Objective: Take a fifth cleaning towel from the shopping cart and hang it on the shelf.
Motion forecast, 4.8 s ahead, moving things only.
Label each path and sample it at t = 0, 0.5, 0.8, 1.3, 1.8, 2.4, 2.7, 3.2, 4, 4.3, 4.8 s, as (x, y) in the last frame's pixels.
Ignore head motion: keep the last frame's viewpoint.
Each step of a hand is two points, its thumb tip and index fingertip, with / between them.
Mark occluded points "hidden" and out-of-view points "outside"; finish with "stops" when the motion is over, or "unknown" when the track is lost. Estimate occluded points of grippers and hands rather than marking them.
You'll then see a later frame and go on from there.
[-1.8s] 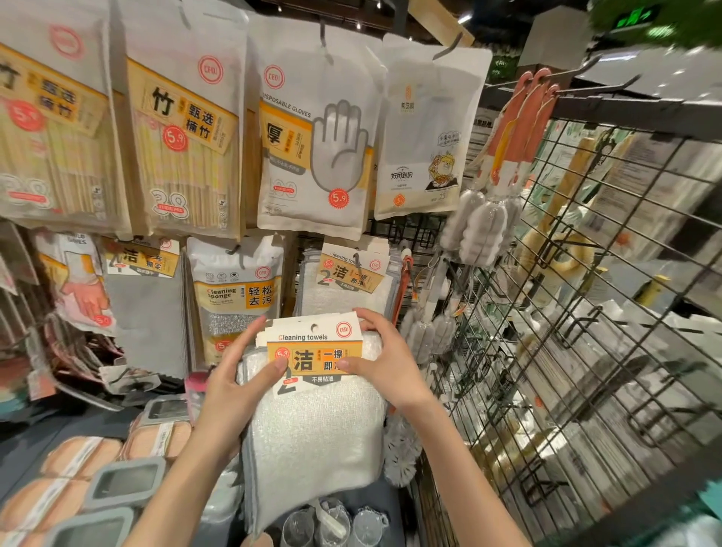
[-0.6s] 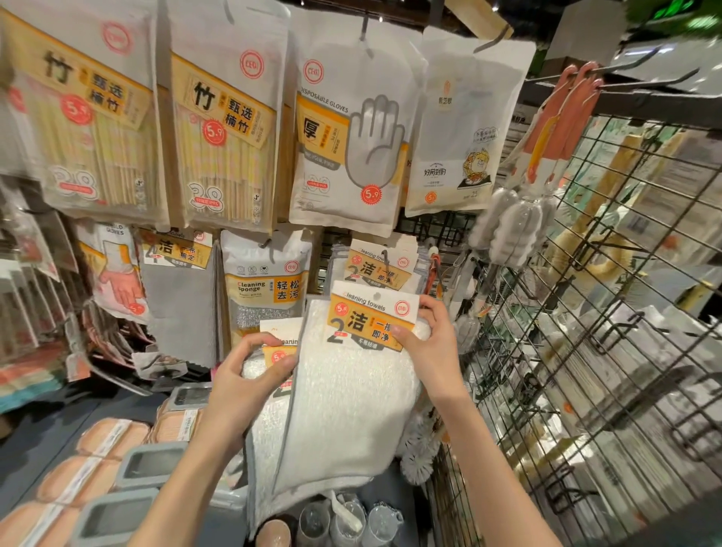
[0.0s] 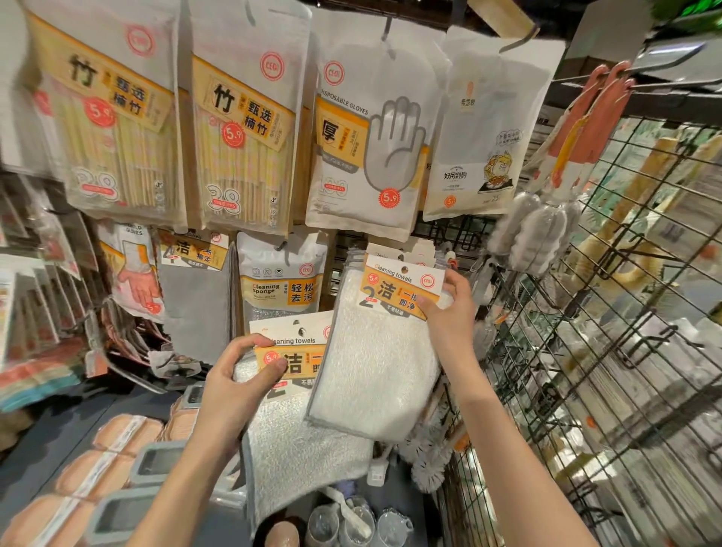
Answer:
white cleaning towel pack: (380, 347) (390, 327) (391, 320) (388, 307) (388, 301) (388, 301) (388, 301) (388, 301) hidden hidden hidden
white cleaning towel pack: (296, 426) (303, 410) (299, 406) (314, 417) (332, 431) (327, 437) (326, 429) (357, 377) (379, 342) (388, 327) (387, 308)
white cleaning towel pack: hidden hidden hidden hidden hidden hidden hidden (272, 413) (281, 409) (289, 402) (304, 398)
left hand: (285, 361)/(274, 346) (277, 360)/(266, 346) (271, 360)/(260, 344) (286, 364)/(276, 335) (311, 369)/(290, 328) (306, 364)/(287, 359) (286, 351)/(283, 353) (283, 358)/(269, 348) (264, 359)/(249, 348) (264, 355)/(251, 337) (269, 355)/(250, 317)
right hand: (420, 296)/(442, 270) (413, 281)/(432, 257) (413, 278)/(430, 254) (404, 298)/(418, 273) (353, 369)/(365, 326) (358, 363)/(370, 330) (366, 355)/(381, 328) (397, 307)/(414, 282) (419, 288)/(430, 269) (413, 278)/(423, 259) (410, 278)/(423, 256)

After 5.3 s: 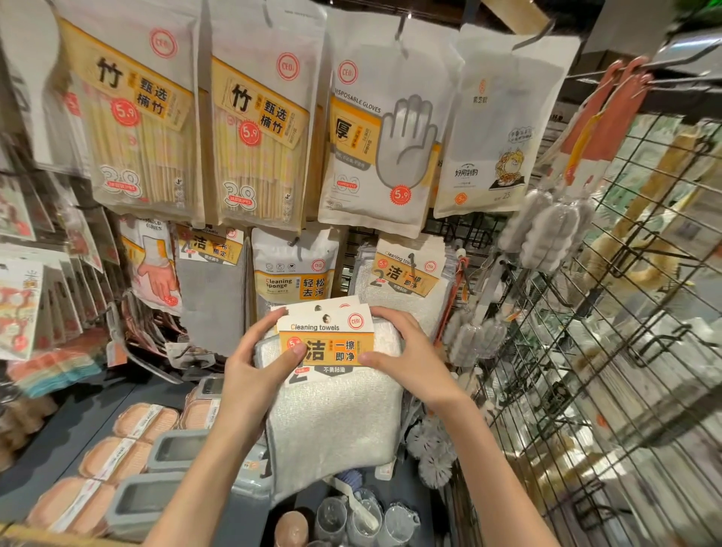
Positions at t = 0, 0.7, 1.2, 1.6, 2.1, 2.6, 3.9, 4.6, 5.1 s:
white cleaning towel pack: (333, 397) (340, 399) (355, 376) (395, 343) (404, 321) (401, 317) (412, 295) (412, 295) hidden
white cleaning towel pack: hidden hidden (281, 398) (296, 388) (296, 379) (302, 374) (341, 389) (391, 353) (401, 317)
left hand: (306, 348)/(288, 311) (311, 350)/(302, 338) (303, 348)/(285, 337) (284, 350)/(265, 338) (269, 350)/(248, 337) (272, 354)/(255, 334) (316, 351)/(288, 309) (276, 348)/(258, 308) (261, 348)/(237, 305)
right hand: (358, 354)/(365, 309) (368, 358)/(382, 326) (393, 331)/(408, 314) (434, 303)/(447, 288) (437, 296)/(449, 281) (424, 279)/(444, 271) (373, 336)/(384, 303) (428, 309)/(448, 279) (432, 290)/(448, 268)

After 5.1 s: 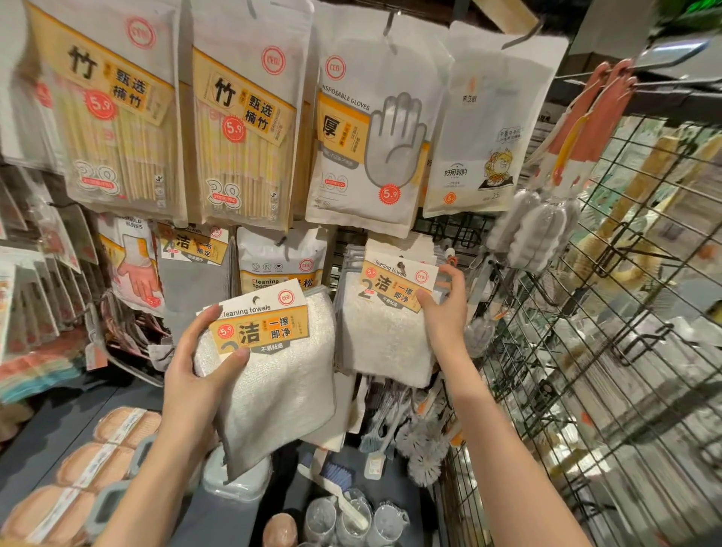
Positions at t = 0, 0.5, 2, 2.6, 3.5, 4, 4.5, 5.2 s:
white cleaning towel pack: (390, 318) (391, 310) (395, 282) hidden hidden hidden hidden hidden
white cleaning towel pack: (274, 374) (289, 380) (336, 377) (391, 323) (389, 311) (401, 300) (401, 300) hidden
white cleaning towel pack: hidden hidden (259, 389) (270, 383) (275, 381) (298, 390) (309, 400) (389, 317)
left hand: (246, 351)/(220, 308) (261, 356)/(230, 310) (278, 347)/(252, 320) (249, 352)/(226, 322) (253, 352)/(233, 316) (282, 359)/(262, 319) (289, 360)/(270, 319) (273, 341)/(271, 323)
right hand: (421, 290)/(437, 268) (417, 273)/(436, 263) (379, 330)/(396, 312) (422, 291)/(438, 276) (418, 276)/(442, 267) (345, 316)/(361, 284) (334, 352)/(341, 302) (418, 301)/(436, 263)

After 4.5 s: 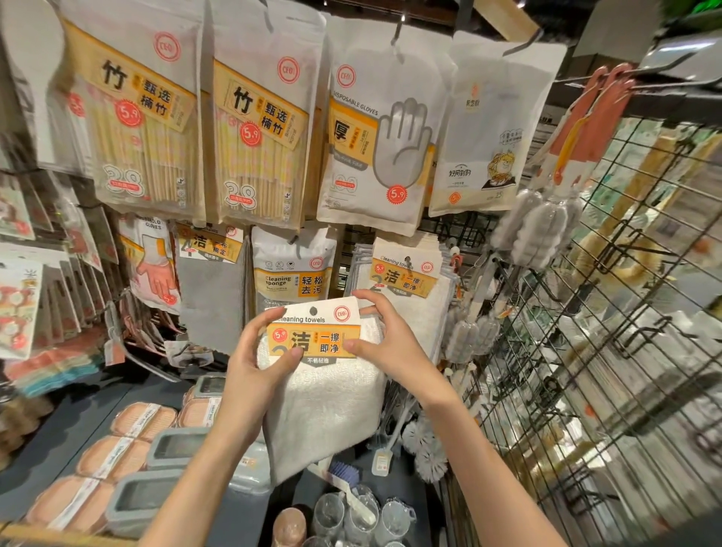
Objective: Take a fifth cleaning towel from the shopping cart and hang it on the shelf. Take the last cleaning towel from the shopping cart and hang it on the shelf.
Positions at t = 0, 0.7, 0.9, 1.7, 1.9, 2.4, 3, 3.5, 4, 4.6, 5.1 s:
white cleaning towel pack: (323, 386) (397, 311) (396, 315) (396, 308) (397, 310) (414, 324) hidden hidden hidden hidden hidden
left hand: (303, 350)/(285, 311) (288, 332)/(286, 315) (286, 331)/(286, 315) (267, 333)/(266, 315) (261, 343)/(256, 316) (196, 470)/(151, 428) unknown
right hand: (345, 343)/(352, 296) (424, 296)/(441, 260) (427, 294)/(443, 260) (426, 275)/(441, 253) (425, 282)/(444, 255) (316, 344)/(322, 298) outside unknown

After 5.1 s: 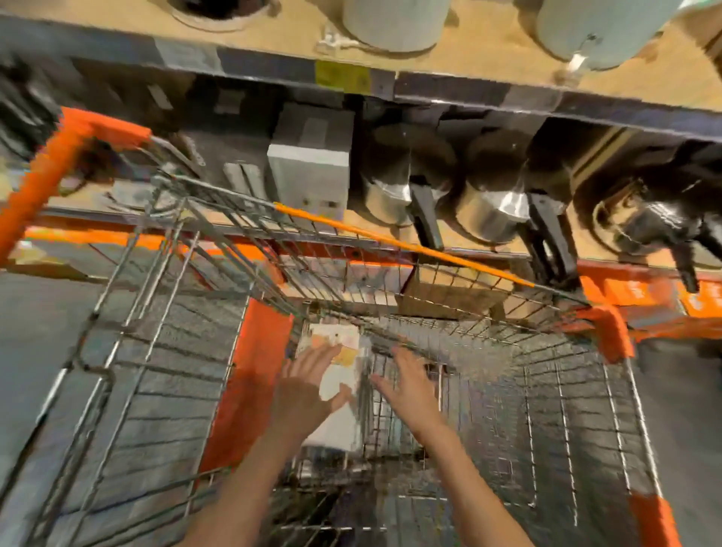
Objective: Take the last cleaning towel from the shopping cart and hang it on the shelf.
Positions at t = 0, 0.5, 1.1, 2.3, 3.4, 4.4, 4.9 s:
white cleaning towel pack: (333, 386) (333, 386) (329, 391) (328, 394) (336, 349) outside hidden
stack of white cleaning towel packs: hidden (360, 415) (360, 413) (359, 413) (343, 357) hidden hidden
left hand: (349, 385)/(339, 343) (347, 372)/(327, 346) (342, 378)/(327, 342) (342, 382)/(327, 345) (359, 378)/(327, 312) (389, 468)/(382, 282) unknown
right hand: (369, 372)/(390, 343) (349, 351)/(368, 332) (338, 357)/(364, 334) (336, 358)/(355, 336) (352, 345)/(362, 294) unknown

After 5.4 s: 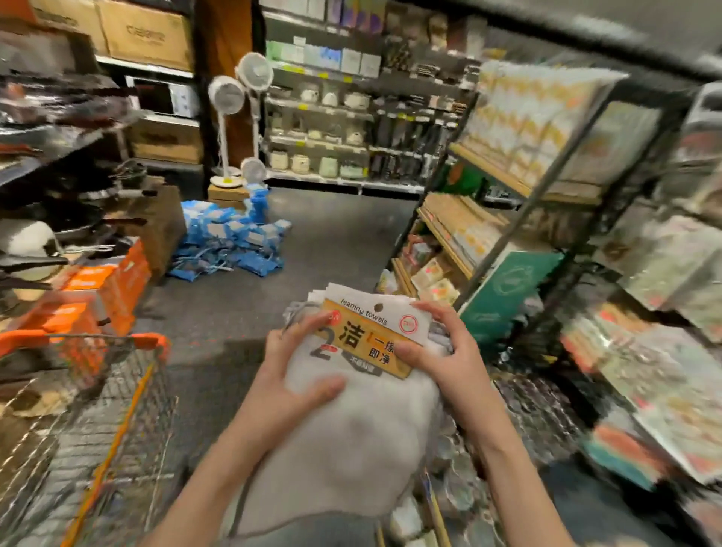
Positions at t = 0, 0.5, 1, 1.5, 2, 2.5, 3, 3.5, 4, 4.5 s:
white cleaning towel pack: (347, 406) outside hidden hidden hidden hidden hidden hidden hidden hidden
stack of white cleaning towel packs: (344, 415) outside hidden hidden hidden hidden hidden hidden hidden hidden
left hand: (347, 392)/(340, 318) outside unknown
right hand: (391, 350)/(410, 306) outside unknown

